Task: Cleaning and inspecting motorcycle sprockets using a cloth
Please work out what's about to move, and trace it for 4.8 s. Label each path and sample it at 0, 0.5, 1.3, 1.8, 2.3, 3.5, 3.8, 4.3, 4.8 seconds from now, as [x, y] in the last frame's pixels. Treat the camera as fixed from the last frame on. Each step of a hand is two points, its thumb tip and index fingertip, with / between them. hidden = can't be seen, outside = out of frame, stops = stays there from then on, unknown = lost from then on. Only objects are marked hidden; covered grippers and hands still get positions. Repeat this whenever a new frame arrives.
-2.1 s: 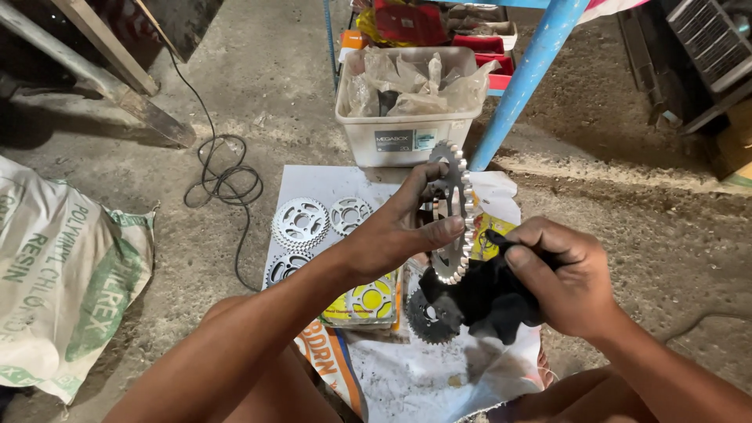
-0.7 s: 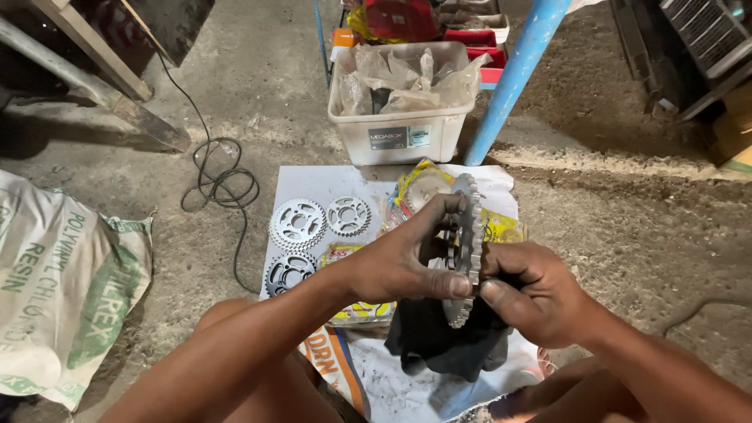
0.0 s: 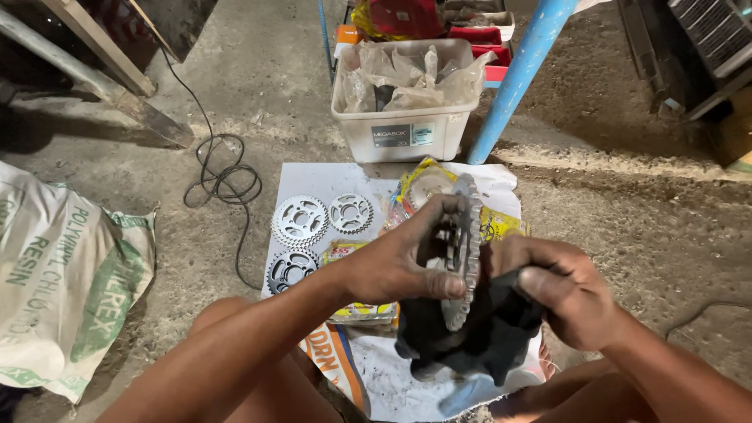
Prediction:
silver sprocket with oval cutouts: [462, 251] [453, 238] [461, 259] [465, 258] [468, 261] [445, 256] [441, 252] [450, 263] [458, 267]
black cloth: [476, 329] [500, 315] [496, 322] [472, 328] [483, 331] [501, 285] [492, 302] [490, 310] [494, 340]
left hand: [461, 290]/[467, 207] [466, 284]/[462, 202] [458, 292]/[474, 229] [465, 290]/[476, 221] [466, 295]/[477, 232] [458, 285]/[459, 221] [457, 278]/[455, 212] [462, 286]/[460, 239] [465, 301]/[467, 244]
right hand: [522, 280]/[526, 300] [486, 274]/[492, 282] [479, 295]/[488, 304] [487, 291]/[477, 291] [495, 293]/[504, 305] [508, 260]/[499, 249] [503, 265]/[488, 245] [480, 297]/[482, 297] [485, 305]/[461, 293]

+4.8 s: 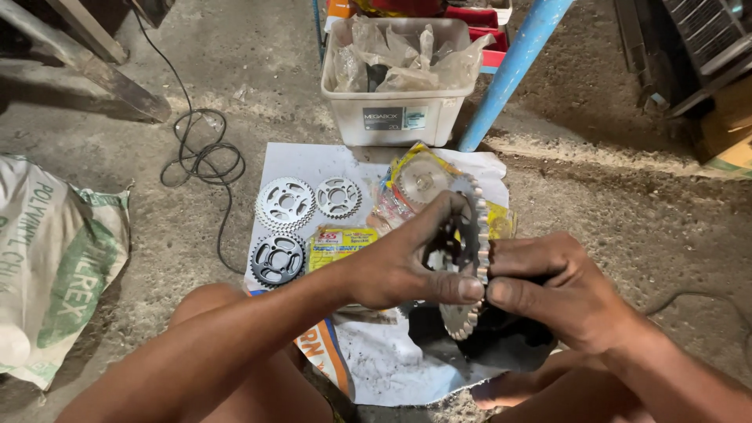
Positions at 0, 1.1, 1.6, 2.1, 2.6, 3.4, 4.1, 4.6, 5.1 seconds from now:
silver sprocket with oval cutouts: [465, 256] [457, 245] [450, 244] [449, 250] [456, 246] [463, 232] [461, 245] stops
black cloth: [499, 333] [525, 295] [500, 303] [493, 297] [498, 318] [492, 311] [502, 340] [502, 344] [521, 306]
left hand: [473, 292]/[474, 233] [474, 285]/[471, 219] [468, 274]/[471, 213] [465, 265]/[462, 226] [471, 287]/[459, 219] [473, 285]/[458, 176] [464, 311]/[441, 188] [464, 315]/[458, 222] [461, 308]/[463, 210]
right hand: [492, 296]/[467, 283] [510, 281]/[519, 258] [499, 268]/[499, 253] [486, 271]/[473, 239] [477, 288]/[457, 261] [486, 287]/[460, 242] [497, 308]/[461, 291] [492, 306]/[464, 296] [530, 263]/[500, 239]

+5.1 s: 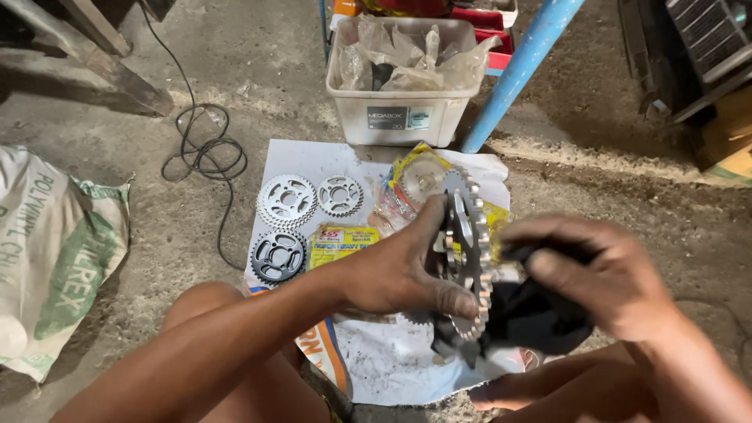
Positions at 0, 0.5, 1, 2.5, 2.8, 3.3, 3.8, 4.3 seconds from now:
silver sprocket with oval cutouts: [465, 254] [460, 246] [451, 238] [476, 282] [462, 264] [453, 253] [450, 250] [465, 269]
black cloth: [526, 311] [509, 289] [493, 321] [508, 338] [510, 310] [502, 301] [494, 302] [479, 338]
left hand: [469, 312]/[470, 214] [477, 293]/[470, 214] [476, 279]/[459, 198] [472, 341]/[462, 218] [463, 319]/[466, 215] [469, 297]/[459, 221] [473, 282]/[465, 212] [469, 313]/[465, 222]
right hand: [536, 268]/[506, 244] [520, 284]/[515, 273] [499, 288]/[493, 282] [493, 323]/[461, 281] [503, 292]/[497, 253] [495, 286]/[504, 272] [491, 287]/[492, 269] [490, 310]/[474, 315]

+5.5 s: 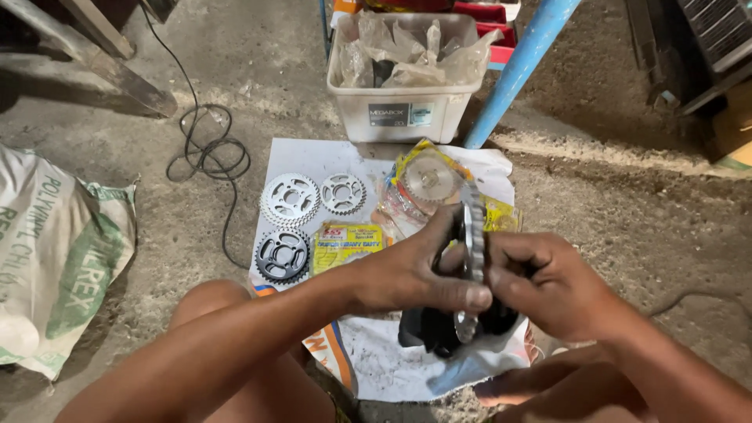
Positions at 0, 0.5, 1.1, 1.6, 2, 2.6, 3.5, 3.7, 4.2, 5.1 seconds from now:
silver sprocket with oval cutouts: [470, 261] [431, 253] [420, 292] [416, 296] [415, 295] [416, 298] [421, 301] [421, 303] [419, 304] [415, 313]
black cloth: [452, 323] [512, 283] [554, 322] [558, 307] [561, 323] [561, 326] [530, 322] [518, 323] [489, 359] [495, 348]
silver sprocket in clear plastic bag: [429, 180] [429, 180] [429, 180] [429, 180] [429, 180] [429, 180] [429, 180] [429, 180] [429, 180] [435, 197]
left hand: [475, 301]/[487, 206] [427, 311]/[430, 210] [424, 320]/[431, 281] [415, 325]/[431, 284] [423, 333]/[438, 279] [411, 330]/[443, 285] [447, 326]/[443, 277] [451, 328]/[441, 280] [433, 301]/[436, 282] [421, 224]/[424, 227]
right hand: [489, 283]/[456, 271] [538, 259]/[536, 267] [612, 271]/[603, 284] [607, 281]/[605, 289] [594, 296]/[600, 296] [603, 307]/[605, 304] [552, 302]/[561, 312] [528, 324]/[543, 307] [499, 360]/[506, 358] [512, 344]/[519, 343]

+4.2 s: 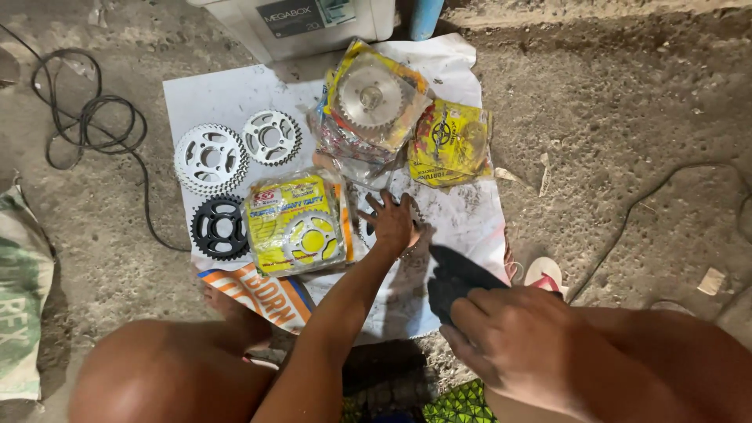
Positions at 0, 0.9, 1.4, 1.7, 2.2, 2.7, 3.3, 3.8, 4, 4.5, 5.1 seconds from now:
black cloth: [462, 288] [472, 266] [459, 222] [438, 231] [437, 222] stops
yellow TSR sprocket packet: [450, 142] [450, 142] [450, 142] [450, 142] [458, 128] [448, 138] [453, 129] [469, 114] [467, 123] [455, 137] [437, 146]
left hand: [403, 220]/[404, 198] [372, 133]/[376, 136] [379, 126]/[382, 129] [391, 125]/[380, 135] [400, 149]/[406, 158] [419, 174]/[412, 179] [407, 180]/[399, 183] [388, 158]/[383, 158] [385, 158]/[381, 155] [427, 175]/[420, 166] [413, 155]/[405, 165]
right hand: [457, 333]/[467, 324] [476, 298]/[484, 293] [478, 250]/[492, 266] [451, 218]/[459, 226] [439, 163]/[454, 132] [454, 157]/[452, 141] [420, 146]/[423, 136] [493, 105]/[499, 103] [499, 130]/[502, 132] [476, 135]/[479, 137] [420, 178]/[421, 178]

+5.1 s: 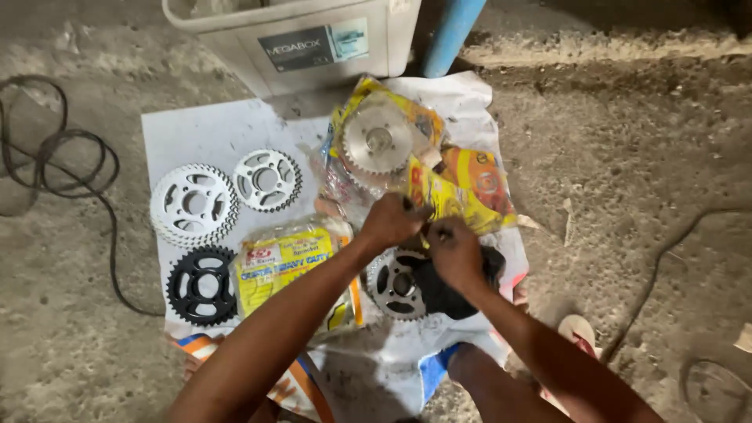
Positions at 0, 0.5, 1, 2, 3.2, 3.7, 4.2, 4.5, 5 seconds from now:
black cloth: [461, 282] [466, 285] [447, 255] [410, 246] [411, 210] [341, 245] [286, 255] [292, 249] [293, 255]
yellow TSR sprocket packet: [452, 200] [433, 212] [395, 254] [388, 257] [365, 226] [292, 255] stops
left hand: [427, 212]/[415, 219] [401, 225]/[390, 235] [384, 279]/[371, 295] [377, 307]/[381, 316] [344, 277]/[341, 268] [269, 307]/[265, 310] [263, 300]/[264, 309] [267, 298]/[268, 300] [266, 296]/[269, 302]
right hand: [431, 233]/[432, 232] [451, 294]/[453, 277] [451, 245]/[461, 242] [399, 266]/[399, 244] [403, 212]/[411, 197] [344, 257]/[343, 233] [300, 305]/[272, 266] [314, 288]/[283, 254] [324, 288]/[281, 262]

